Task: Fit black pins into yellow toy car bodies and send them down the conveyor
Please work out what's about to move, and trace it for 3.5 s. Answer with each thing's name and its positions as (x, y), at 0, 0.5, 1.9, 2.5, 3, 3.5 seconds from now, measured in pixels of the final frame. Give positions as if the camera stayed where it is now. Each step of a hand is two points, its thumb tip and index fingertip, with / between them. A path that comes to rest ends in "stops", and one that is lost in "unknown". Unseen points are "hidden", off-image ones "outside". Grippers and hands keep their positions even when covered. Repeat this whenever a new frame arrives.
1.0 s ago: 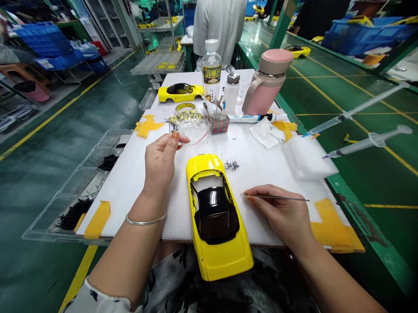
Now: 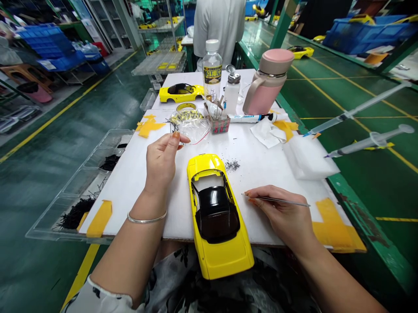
metal tweezers: (278, 201) (286, 250) (288, 240) (252, 229) (253, 228) (270, 225)
right hand: (252, 196)/(248, 197) (262, 223)/(244, 220) (258, 215)/(246, 212) (255, 215)/(240, 204) (256, 215)/(239, 204) (261, 211)/(245, 204)

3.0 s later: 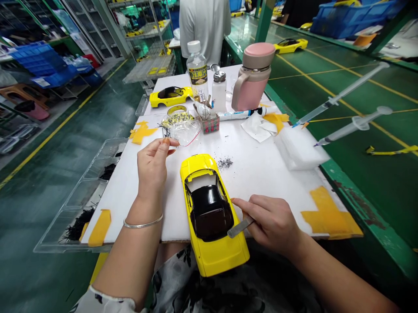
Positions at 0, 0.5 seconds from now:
metal tweezers: (247, 223) (262, 219)

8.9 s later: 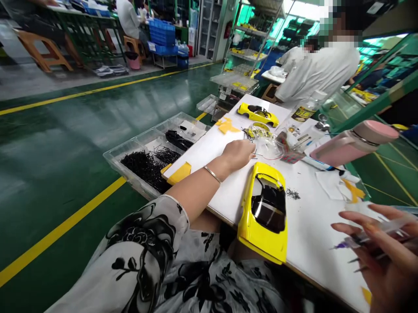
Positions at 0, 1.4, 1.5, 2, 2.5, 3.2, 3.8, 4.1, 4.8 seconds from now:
metal tweezers: hidden (386, 243) (393, 250) (394, 251) (396, 261) (354, 276) (367, 282) (363, 277) (390, 288)
syringe with purple needle: hidden (374, 231) (381, 237) (384, 238) (388, 245) (319, 249) (311, 244) (309, 242) (342, 259)
left hand: (252, 155)/(251, 154) (271, 218)/(297, 205) (279, 220)/(303, 212) (273, 216)/(305, 211) (287, 214)/(306, 196) (263, 165)/(268, 159) stops

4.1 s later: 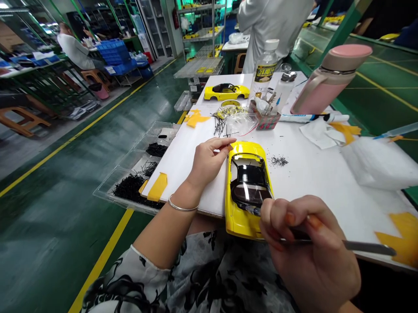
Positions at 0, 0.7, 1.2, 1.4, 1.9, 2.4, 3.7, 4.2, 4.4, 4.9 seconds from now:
metal tweezers: (333, 244) (378, 241) (380, 238) (382, 232) (393, 225) (401, 207) outside outside outside (357, 301)
syringe with purple needle: (278, 219) (325, 222) (327, 220) (327, 216) (322, 214) (357, 195) (368, 189) outside outside outside
single black pin: hidden hidden hidden hidden hidden hidden hidden (224, 137) (226, 135) (281, 251)
left hand: (231, 148)/(237, 140) (231, 148)/(236, 140) (232, 148)/(236, 140) (231, 148)/(236, 141) (231, 148)/(236, 141) (234, 149)/(234, 141) (231, 148)/(232, 142) (230, 145)/(221, 136) (226, 141)/(222, 134) (265, 264)/(285, 263)
right hand: (307, 211)/(294, 231) (378, 207)/(367, 229) (373, 201)/(363, 224) (372, 196)/(360, 219) (347, 202)/(326, 230) (396, 178)/(379, 203) (380, 190)/(357, 206) outside outside (285, 261)/(282, 265)

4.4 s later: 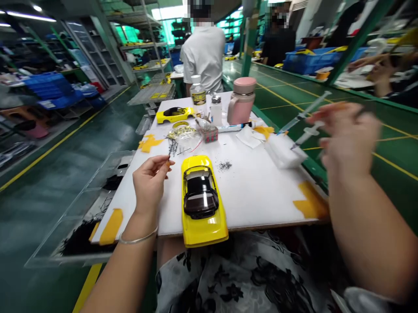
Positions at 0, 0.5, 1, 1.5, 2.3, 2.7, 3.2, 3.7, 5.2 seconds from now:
metal tweezers: (346, 130) (258, 263) (257, 250) (237, 229) (233, 232) (249, 241) (237, 233) (279, 198) (249, 157)
single black pin: (169, 157) (217, 247) (215, 244) (213, 214) (211, 214) hidden hidden hidden hidden
left hand: (170, 163)/(167, 158) (210, 264)/(216, 256) (208, 258)/(208, 246) (166, 218)/(161, 209) (190, 214)/(181, 180) (190, 214)/(181, 181) (189, 214)/(181, 182) (191, 214)/(179, 183) (179, 193)/(174, 180)
right hand: (321, 104)/(298, 123) (221, 254)/(216, 259) (227, 237)/(224, 244) (217, 216)/(215, 218) (215, 215)/(215, 217) (228, 218)/(220, 212) (222, 219)/(215, 214) (258, 189)/(246, 190) (230, 164)/(232, 165)

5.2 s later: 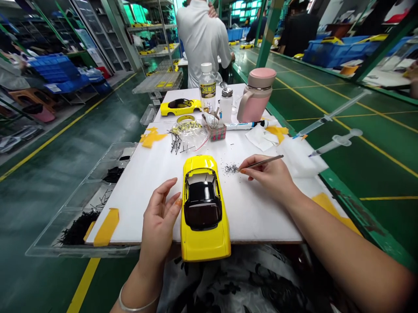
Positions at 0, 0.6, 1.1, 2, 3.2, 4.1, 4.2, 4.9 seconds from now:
metal tweezers: (261, 163) (267, 164) (258, 167) (257, 166) (255, 168) (254, 169) (254, 169) (260, 190)
left hand: (180, 198)/(174, 182) (175, 202)/(170, 191) (175, 205)/(172, 194) (178, 205)/(174, 193) stops
right hand: (238, 169)/(240, 169) (246, 171)/(245, 170) (236, 172)/(235, 171) (235, 173)/(235, 173) (235, 174)/(233, 174) (235, 174)/(233, 175) (234, 174)/(233, 175) (234, 188)/(231, 194)

